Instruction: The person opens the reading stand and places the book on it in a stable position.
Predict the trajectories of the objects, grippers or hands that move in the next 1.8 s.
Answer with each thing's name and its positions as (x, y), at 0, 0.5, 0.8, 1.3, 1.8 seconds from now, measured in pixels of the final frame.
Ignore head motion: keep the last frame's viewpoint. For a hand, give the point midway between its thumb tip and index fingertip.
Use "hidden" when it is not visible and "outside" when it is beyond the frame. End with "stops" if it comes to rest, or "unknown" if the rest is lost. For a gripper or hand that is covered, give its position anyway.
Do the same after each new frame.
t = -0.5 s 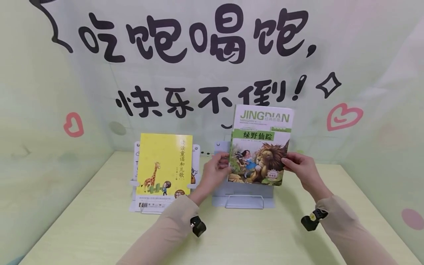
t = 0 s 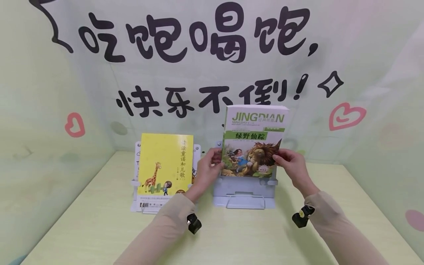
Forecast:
green and white storybook with lion cover: (254, 141) (254, 144) (253, 147) (251, 150) (249, 157)
left hand: (218, 157) (218, 158) (218, 160) (218, 161) (217, 166)
right hand: (268, 155) (267, 159) (267, 160) (266, 162) (265, 167)

